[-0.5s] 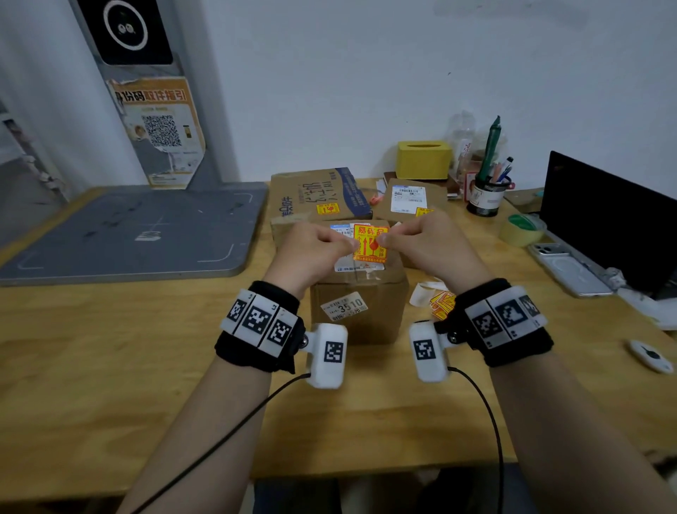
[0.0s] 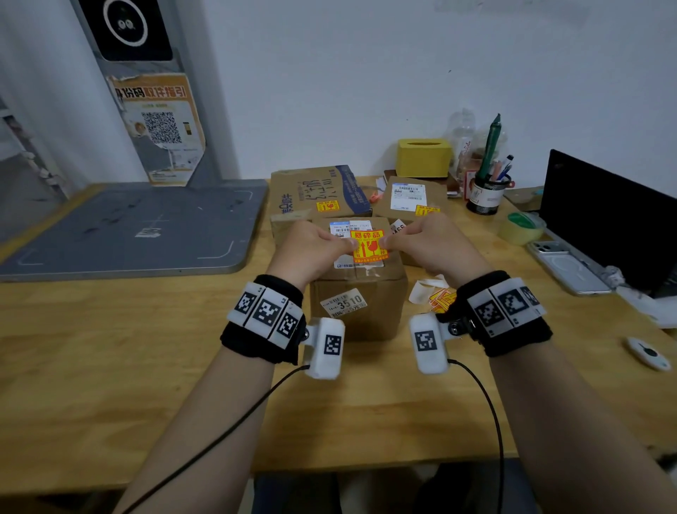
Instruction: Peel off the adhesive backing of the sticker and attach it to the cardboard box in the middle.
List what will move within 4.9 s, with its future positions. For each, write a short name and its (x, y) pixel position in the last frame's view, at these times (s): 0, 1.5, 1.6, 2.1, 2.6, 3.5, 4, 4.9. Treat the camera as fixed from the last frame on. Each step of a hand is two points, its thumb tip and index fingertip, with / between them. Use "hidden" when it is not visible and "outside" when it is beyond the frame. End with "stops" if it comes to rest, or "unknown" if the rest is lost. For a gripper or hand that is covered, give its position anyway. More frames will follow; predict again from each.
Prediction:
yellow and red fragile sticker: (368, 246) (369, 258) stops
left hand: (359, 237)/(355, 246) (370, 258)/(348, 249) (371, 256)/(348, 250) (350, 241)/(340, 258) (342, 235)/(344, 254) (342, 237)/(344, 255) (341, 238)/(343, 254) (345, 247)/(343, 255)
right hand: (381, 236)/(390, 250) (376, 255)/(389, 261) (374, 256)/(386, 263) (384, 239)/(392, 252) (361, 254)/(358, 272) (371, 250)/(363, 263) (378, 243)/(382, 265) (405, 246)/(396, 277)

